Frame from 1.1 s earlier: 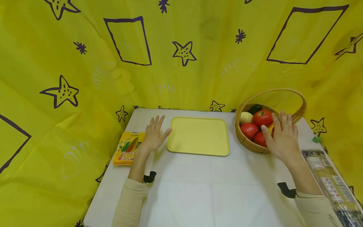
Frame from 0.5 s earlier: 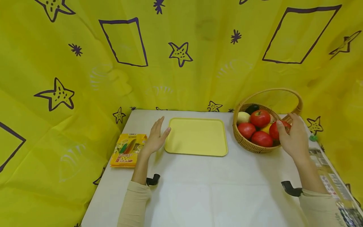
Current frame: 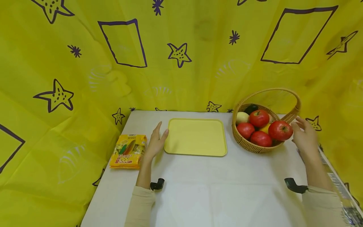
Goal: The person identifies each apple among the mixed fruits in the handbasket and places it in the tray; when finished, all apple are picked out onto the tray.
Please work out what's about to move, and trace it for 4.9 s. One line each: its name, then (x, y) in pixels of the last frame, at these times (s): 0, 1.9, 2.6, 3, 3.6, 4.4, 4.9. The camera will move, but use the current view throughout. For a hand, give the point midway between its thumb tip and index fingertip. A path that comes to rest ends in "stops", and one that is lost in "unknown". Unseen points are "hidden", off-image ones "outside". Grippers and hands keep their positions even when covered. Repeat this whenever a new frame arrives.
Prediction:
red apple: (280, 131) (277, 127) (262, 122) (253, 120) (237, 118) (220, 114) (214, 114)
left hand: (167, 126) (166, 138) stops
right hand: (299, 120) (289, 123) (274, 119) (264, 115) (246, 112) (229, 108) (222, 108)

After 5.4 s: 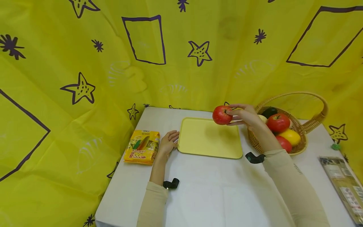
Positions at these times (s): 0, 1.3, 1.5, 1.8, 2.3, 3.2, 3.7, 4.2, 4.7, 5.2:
red apple: (222, 115) (200, 123) (198, 123) (197, 123) (194, 123) (191, 121) stops
right hand: (230, 109) (206, 118) (204, 118) (203, 118) (200, 117) (199, 117) (204, 115) (213, 114) (227, 114) (239, 114)

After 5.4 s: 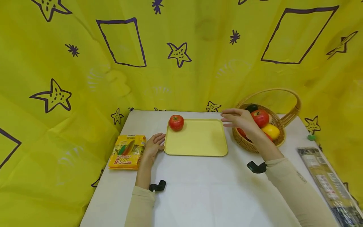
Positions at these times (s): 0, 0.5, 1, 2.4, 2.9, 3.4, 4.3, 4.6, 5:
right hand: (227, 113) (239, 116) (254, 111) unknown

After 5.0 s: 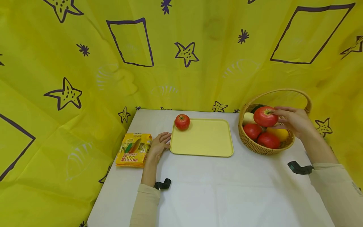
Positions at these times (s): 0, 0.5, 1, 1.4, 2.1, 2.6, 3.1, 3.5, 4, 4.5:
red apple: (265, 117) (265, 117) (260, 118) (256, 118) (243, 117) (235, 116) (230, 114) (224, 114) (219, 114) (212, 115)
right hand: (277, 111) (276, 111) (273, 111) (269, 112) (255, 111) (247, 109) (240, 108) (234, 107) (227, 108) (220, 109)

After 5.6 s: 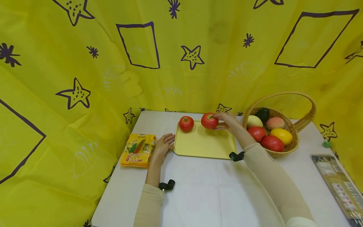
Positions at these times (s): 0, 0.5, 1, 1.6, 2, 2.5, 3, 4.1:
right hand: (215, 116) (212, 118) (211, 120) (213, 119) (219, 116) (225, 113) (232, 112) (254, 116)

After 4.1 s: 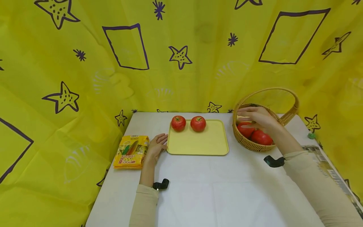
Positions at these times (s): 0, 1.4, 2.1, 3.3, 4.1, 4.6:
red apple: (261, 137) (261, 137) (261, 137) (261, 137) (259, 134) (254, 131)
right hand: (242, 112) (268, 123) (259, 131) (262, 127) (262, 127) (258, 124)

